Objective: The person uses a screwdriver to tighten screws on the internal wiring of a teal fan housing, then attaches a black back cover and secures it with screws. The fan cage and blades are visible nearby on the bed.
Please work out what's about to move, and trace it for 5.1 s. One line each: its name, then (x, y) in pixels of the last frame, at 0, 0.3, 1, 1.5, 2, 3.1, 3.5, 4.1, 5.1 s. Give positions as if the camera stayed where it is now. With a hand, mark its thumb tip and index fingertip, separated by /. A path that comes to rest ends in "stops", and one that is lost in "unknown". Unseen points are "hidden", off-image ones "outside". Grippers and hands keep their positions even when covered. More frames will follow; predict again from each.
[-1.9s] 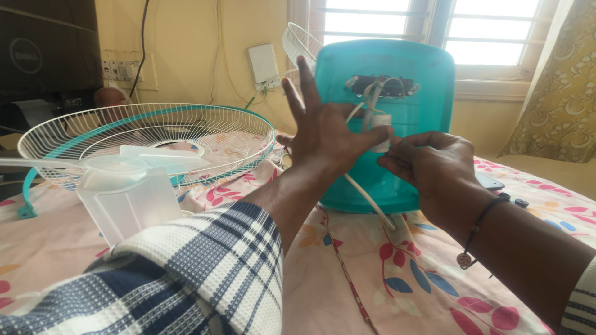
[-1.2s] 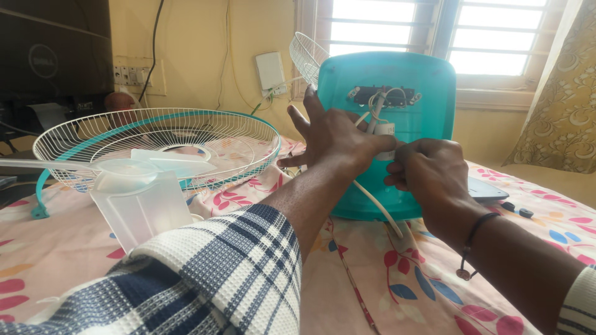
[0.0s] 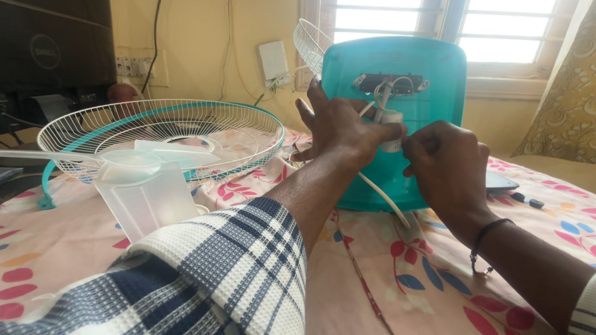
left hand: (405, 133)/(378, 122) (406, 134)/(379, 122) (404, 138)/(378, 121) (408, 140)/(381, 116) (409, 140)/(380, 116) (410, 142)/(377, 117) stops

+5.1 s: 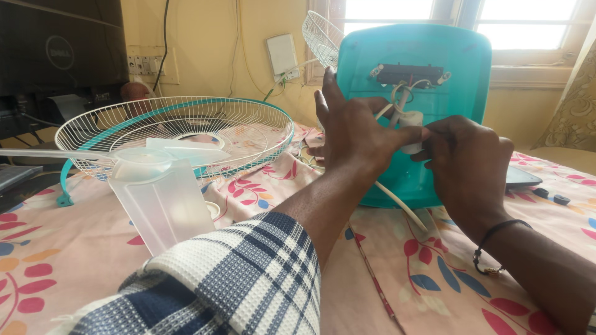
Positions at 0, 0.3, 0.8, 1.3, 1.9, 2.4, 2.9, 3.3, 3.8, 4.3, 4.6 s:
right hand: (425, 129)/(423, 139) (428, 134)/(430, 139) (425, 128)/(420, 145) (420, 136)/(432, 139) (421, 132)/(429, 145) (431, 127)/(420, 141) (421, 132)/(423, 138) (419, 134)/(445, 133) (417, 134)/(430, 142) (425, 131)/(425, 141) (428, 131)/(424, 146)

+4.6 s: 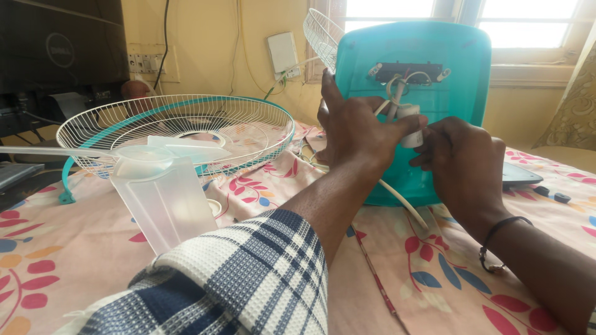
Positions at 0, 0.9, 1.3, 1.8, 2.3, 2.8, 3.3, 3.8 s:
yellow-handled screwdriver: hidden (487, 184) (466, 134) (460, 143) (454, 149) (457, 149) (429, 138) (436, 151)
white cylindrical capacitor: (410, 126) (400, 126) stops
left hand: (424, 123)/(385, 110) (413, 123)/(381, 115) (409, 122)/(380, 116) (407, 125)/(376, 113) (405, 124)/(376, 110) (407, 124)/(372, 111) stops
right hand: (427, 128)/(423, 143) (491, 189)/(506, 210) (478, 141)/(483, 138) (469, 151)/(467, 146) (465, 153)/(466, 150) (460, 154)/(461, 144) (441, 136)/(450, 143) (446, 153)/(451, 156)

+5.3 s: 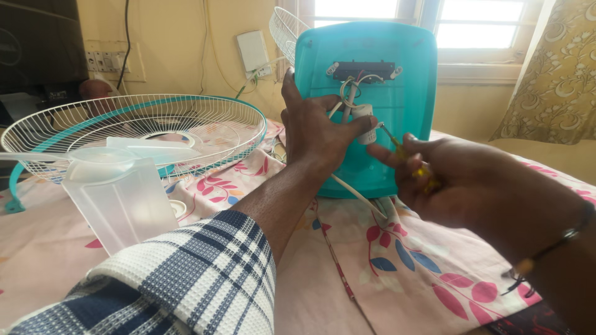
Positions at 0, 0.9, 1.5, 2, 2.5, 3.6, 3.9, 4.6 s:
right hand: (413, 139)/(407, 150) (402, 152)/(432, 152) (416, 169)/(411, 166) (417, 148)/(402, 167) (412, 146)/(402, 149) (408, 155)/(401, 182) (408, 155)/(403, 173) (414, 151)/(390, 141)

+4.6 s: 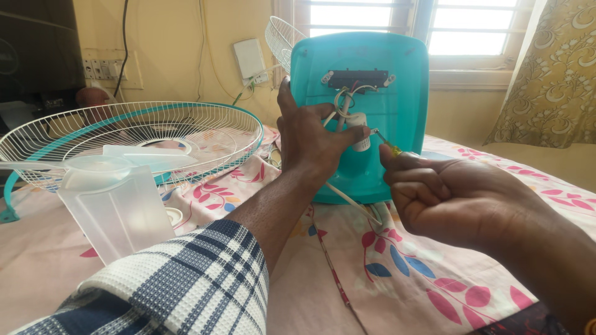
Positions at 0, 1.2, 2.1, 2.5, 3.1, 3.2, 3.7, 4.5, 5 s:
yellow-handled screwdriver: (395, 150) (410, 151) (402, 150) (396, 150) (392, 150) (393, 147) (402, 153) (399, 157) (399, 147)
left hand: (370, 130)/(340, 116) (360, 121)/(336, 128) (360, 118)/(337, 125) (359, 120)/(337, 122) (362, 118)/(339, 119) (362, 116)/(338, 120) (363, 115)/(340, 117) (364, 117)/(341, 118) (366, 120)/(340, 119)
right hand: (408, 155)/(384, 146) (410, 151)/(420, 168) (414, 146)/(406, 145) (412, 154)/(426, 150) (393, 153)/(401, 165) (391, 148)/(404, 159) (407, 142)/(400, 159) (386, 149)/(391, 159) (397, 148)/(391, 143)

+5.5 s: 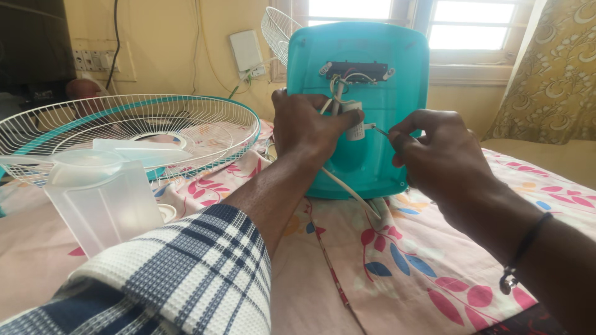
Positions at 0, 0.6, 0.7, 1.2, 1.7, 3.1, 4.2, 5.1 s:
left hand: (363, 117)/(336, 120) (364, 118)/(336, 121) (367, 118)/(338, 121) (364, 120)/(336, 123) (364, 121)/(336, 121) (362, 121)/(329, 115) (363, 120)/(333, 116) (364, 121)/(326, 112)
right hand: (392, 135)/(392, 143) (419, 154)/(424, 151) (390, 128)/(409, 138) (396, 147)/(403, 146) (397, 137)/(397, 145) (389, 138)/(407, 143) (394, 138)/(414, 142) (394, 138)/(402, 146)

